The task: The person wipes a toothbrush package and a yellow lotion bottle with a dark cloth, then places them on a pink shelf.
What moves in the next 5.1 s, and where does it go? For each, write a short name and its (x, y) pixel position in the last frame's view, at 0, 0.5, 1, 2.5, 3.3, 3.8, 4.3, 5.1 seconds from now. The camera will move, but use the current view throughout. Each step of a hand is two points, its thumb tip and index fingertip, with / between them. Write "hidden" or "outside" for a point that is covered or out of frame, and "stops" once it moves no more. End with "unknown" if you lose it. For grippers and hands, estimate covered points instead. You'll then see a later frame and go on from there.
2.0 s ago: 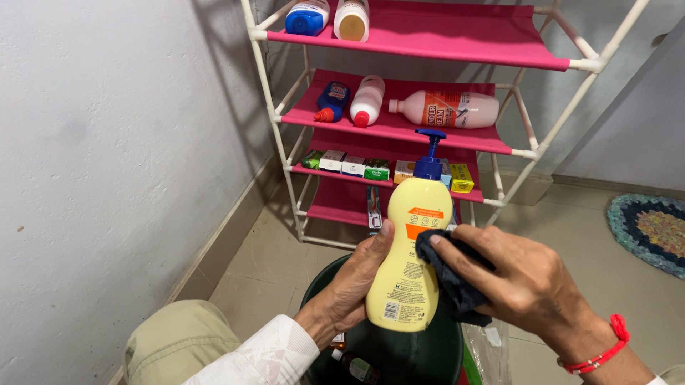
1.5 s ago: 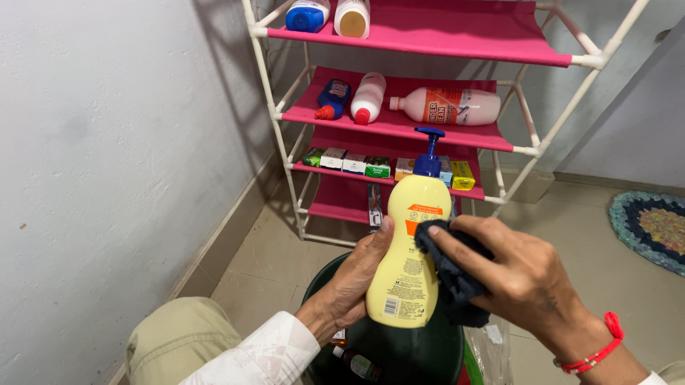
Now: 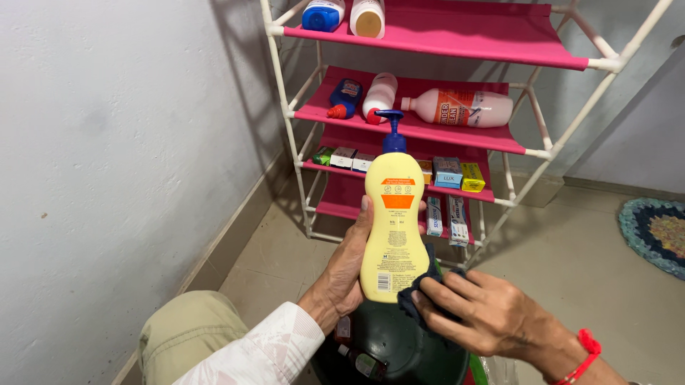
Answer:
yellow lotion pump bottle: (395, 220) (395, 218) (402, 218) (404, 226) (410, 230) (424, 249) (420, 244) (417, 243)
dark cloth: (426, 297) (415, 285) (415, 289) (468, 276) (447, 300) (475, 267) (452, 305) (443, 311)
left hand: (362, 196)/(415, 197) (362, 196)/(417, 201) (369, 197)/(423, 205) (374, 203)/(426, 211) (378, 206)/(432, 217) (398, 223)/(441, 237) (392, 218)/(438, 232) (388, 216)/(434, 229)
right hand: (438, 311)/(424, 297) (407, 312)/(396, 302) (409, 313)/(399, 302) (481, 271)/(464, 251) (452, 297)/(428, 268) (479, 260)/(456, 218) (448, 289)/(422, 264) (445, 306)/(414, 279)

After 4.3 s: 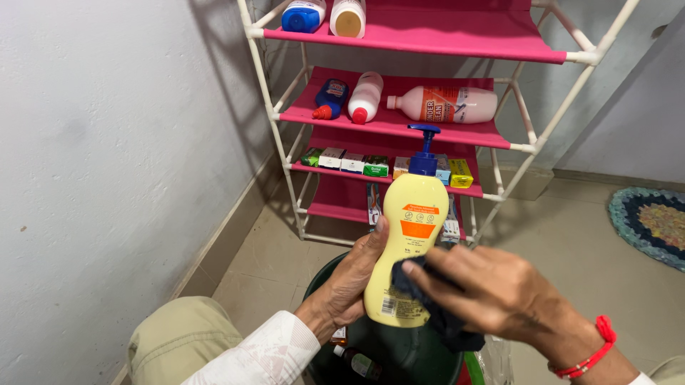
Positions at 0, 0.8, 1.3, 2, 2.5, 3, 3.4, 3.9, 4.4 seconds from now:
yellow lotion pump bottle: (407, 242) (404, 241) (410, 244) (382, 220) (379, 217) (379, 217) (380, 219) (388, 228) (391, 237)
dark cloth: (439, 302) (431, 308) (463, 267) (431, 305) (427, 311) (427, 316) (428, 316) (448, 299) (432, 321)
left hand: (378, 218)/(425, 229) (374, 215)/(422, 226) (382, 219)/(426, 232) (347, 195)/(402, 195) (344, 195)/(395, 191) (344, 195)/(396, 190) (344, 195)/(398, 190) (353, 200)/(410, 202) (376, 216)/(407, 223)
right hand: (435, 286)/(408, 262) (433, 304)/(401, 277) (468, 253)/(441, 215) (441, 299)/(417, 282) (439, 302)/(414, 283) (436, 302)/(414, 282) (442, 304)/(415, 281) (427, 286)/(421, 250) (435, 316)/(407, 277)

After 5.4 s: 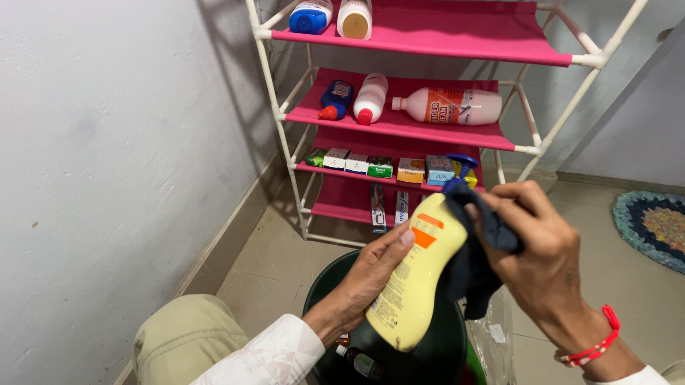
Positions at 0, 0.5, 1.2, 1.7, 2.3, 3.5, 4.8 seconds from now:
yellow lotion pump bottle: (423, 263) (418, 261) (414, 265) (411, 254) (420, 257) (401, 241) (421, 268)
dark cloth: (477, 248) (442, 284) (470, 256) (446, 289) (456, 272) (401, 312) (460, 259)
left hand: (411, 235)/(424, 221) (403, 229)/(427, 221) (410, 241)/(437, 255) (401, 234)/(428, 251) (409, 239)/(438, 241) (376, 213)/(421, 232) (393, 224)/(439, 268)
right hand: (469, 211)/(478, 191) (434, 286)/(412, 258) (466, 214)/(468, 199) (431, 257)/(427, 236) (437, 246)/(435, 220) (414, 329)/(381, 313) (452, 227)/(452, 203)

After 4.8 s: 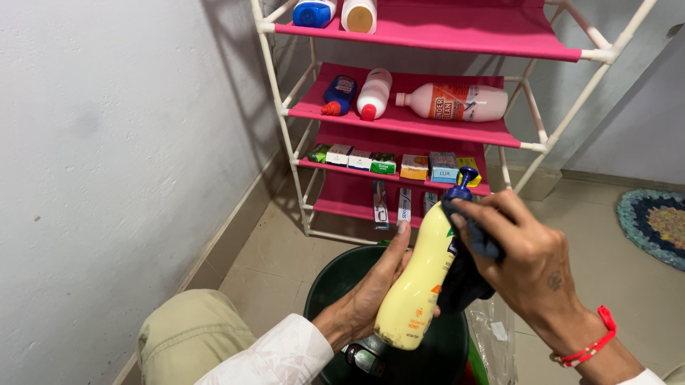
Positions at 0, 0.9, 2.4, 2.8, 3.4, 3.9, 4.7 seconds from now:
yellow lotion pump bottle: (426, 267) (414, 250) (390, 224) (416, 257) (413, 256) (418, 253) (428, 252)
dark cloth: (467, 259) (469, 247) (391, 302) (438, 248) (435, 259) (469, 231) (455, 248)
left hand: (398, 222)/(445, 267) (391, 218)/(433, 237) (360, 197)/(407, 218) (395, 223)/(431, 248) (404, 231)/(431, 235) (406, 226)/(434, 237) (437, 263)/(431, 243)
right hand: (458, 226)/(459, 202) (467, 204)/(473, 196) (403, 311)/(378, 287) (439, 255)/(430, 220) (428, 268)/(423, 230) (464, 217)/(473, 208) (447, 253)/(442, 217)

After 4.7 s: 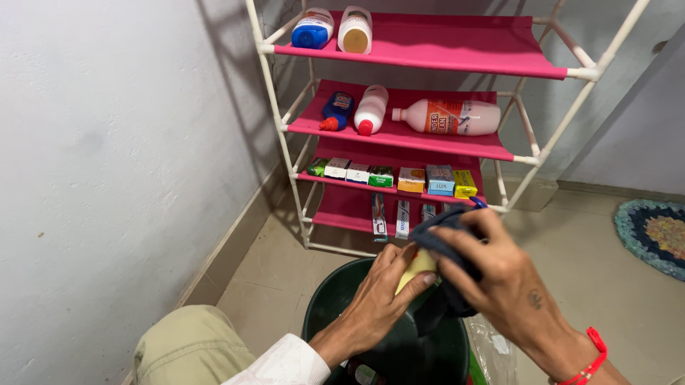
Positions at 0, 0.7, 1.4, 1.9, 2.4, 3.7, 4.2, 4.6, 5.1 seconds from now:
yellow lotion pump bottle: (424, 263) (422, 257) (420, 266) (426, 274) (425, 282) (400, 252) (411, 256) (395, 248) (409, 263)
dark cloth: (449, 259) (463, 241) (453, 243) (481, 261) (484, 261) (432, 287) (437, 258) (406, 293) (460, 258)
left hand: (432, 274)/(427, 254) (414, 248)/(424, 227) (412, 257)/(424, 246) (417, 267)/(430, 255) (418, 267)/(431, 262) (388, 236)/(403, 223) (400, 240)/(409, 221) (375, 227)/(403, 227) (385, 234)/(420, 247)
right hand: (442, 264)/(437, 229) (463, 225)/(469, 213) (448, 263)/(447, 235) (490, 210)/(483, 197) (490, 223)/(478, 206) (435, 287)/(416, 266) (433, 272)/(420, 245) (428, 309)/(397, 299) (453, 239)/(450, 212)

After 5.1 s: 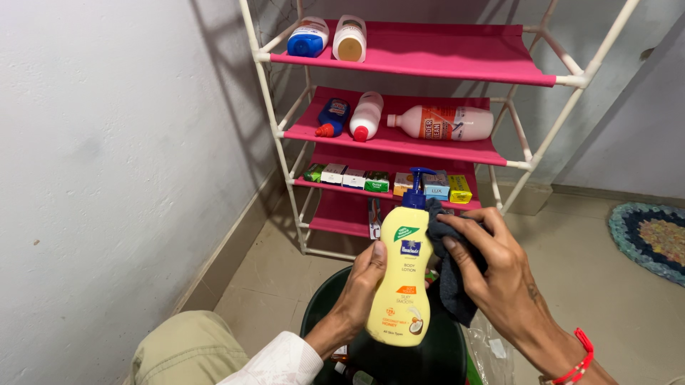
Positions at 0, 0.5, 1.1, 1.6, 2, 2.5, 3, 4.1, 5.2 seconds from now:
yellow lotion pump bottle: (404, 267) (407, 274) (407, 278) (420, 280) (418, 276) (424, 292) (418, 285) (418, 289) (411, 282)
dark cloth: (454, 262) (453, 268) (451, 270) (471, 277) (471, 277) (470, 275) (464, 280) (467, 286) (473, 270)
left hand: (379, 239)/(414, 251) (387, 243)/(418, 259) (389, 250)/(416, 248) (399, 256)/(427, 256) (405, 260)/(417, 253) (421, 278)/(428, 246) (429, 309)/(415, 238) (424, 287)/(428, 265) (417, 275)/(417, 245)
right hand: (447, 243)/(444, 217) (449, 248)/(441, 224) (439, 254)/(436, 228) (474, 223)/(459, 220) (454, 245)/(462, 228) (456, 244)/(465, 221) (447, 260)/(437, 223) (453, 248)/(436, 233) (469, 218)/(465, 227)

